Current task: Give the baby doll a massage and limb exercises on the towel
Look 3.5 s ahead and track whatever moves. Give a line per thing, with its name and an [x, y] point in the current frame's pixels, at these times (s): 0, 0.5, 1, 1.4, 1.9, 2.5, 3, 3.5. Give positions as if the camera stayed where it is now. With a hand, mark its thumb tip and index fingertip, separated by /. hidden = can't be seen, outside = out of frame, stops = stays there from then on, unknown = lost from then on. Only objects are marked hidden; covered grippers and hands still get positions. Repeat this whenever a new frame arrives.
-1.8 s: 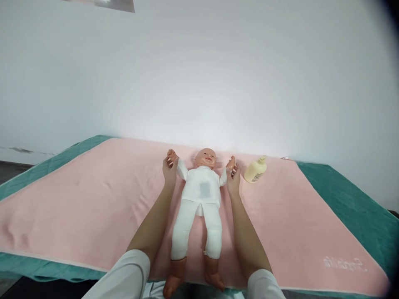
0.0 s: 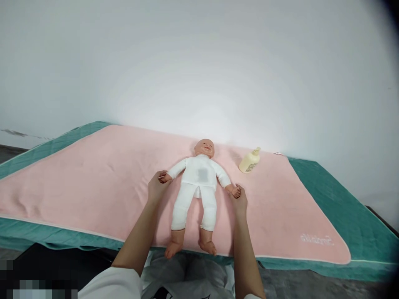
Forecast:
left hand: [171, 180]/[167, 172] [160, 165]/[152, 162] [156, 164]/[154, 160] [176, 199]/[180, 192] [177, 220]/[187, 212] [188, 165]/[190, 164] [201, 163]/[197, 172] [201, 165]/[201, 168]
right hand: [230, 192]/[236, 184] [239, 178]/[241, 178] [237, 172]/[244, 171] [235, 172]/[242, 171] [235, 170]/[245, 171] [228, 167]/[242, 163] [214, 174]/[212, 169] [210, 176]/[204, 174]

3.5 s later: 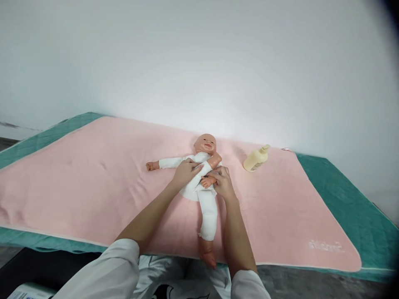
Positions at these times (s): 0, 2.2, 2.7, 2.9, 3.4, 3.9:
left hand: [202, 165]/[202, 167] [162, 244]/[176, 221] [169, 250]/[162, 212] unknown
right hand: [212, 177]/[206, 174] [237, 168]/[244, 161] unknown

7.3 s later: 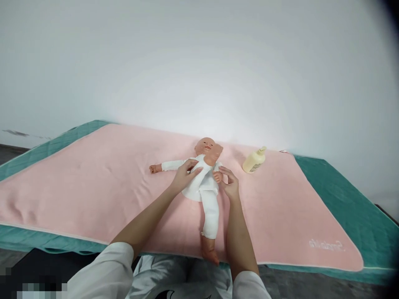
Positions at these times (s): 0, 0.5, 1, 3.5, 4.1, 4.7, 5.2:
left hand: [201, 168]/[199, 166] [205, 164]/[198, 174] [206, 168]/[198, 172] [184, 175]/[186, 168] [200, 168]/[198, 163] [200, 168]/[200, 167] [202, 173]/[200, 167]
right hand: [217, 179]/[220, 171] [211, 185]/[212, 176] [211, 183]/[213, 174] [229, 171]/[237, 162] [215, 180]/[216, 172] stops

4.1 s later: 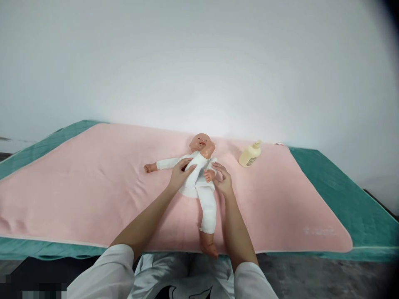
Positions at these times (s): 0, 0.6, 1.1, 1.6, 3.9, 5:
left hand: [196, 165]/[194, 160] [196, 165]/[196, 164] [198, 170]/[196, 164] [193, 171]/[192, 162] [175, 213]/[183, 199] [172, 238]/[179, 217]

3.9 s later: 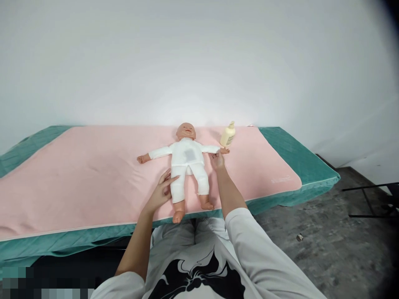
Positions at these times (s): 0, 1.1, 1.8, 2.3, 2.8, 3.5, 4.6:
left hand: [174, 189]/[178, 177] [175, 210]/[178, 191] [183, 216]/[179, 191] [181, 214]/[179, 191] [171, 209]/[177, 191] [175, 222]/[174, 203] [174, 218]/[182, 207]

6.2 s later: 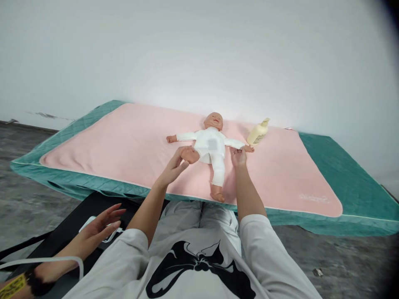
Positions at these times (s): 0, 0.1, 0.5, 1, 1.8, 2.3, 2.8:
left hand: [180, 167]/[183, 153] [192, 148]/[197, 140] [210, 120]/[214, 124] [226, 122]/[219, 132] [226, 128]/[219, 134] [175, 151]/[174, 139] [208, 156]/[208, 131]

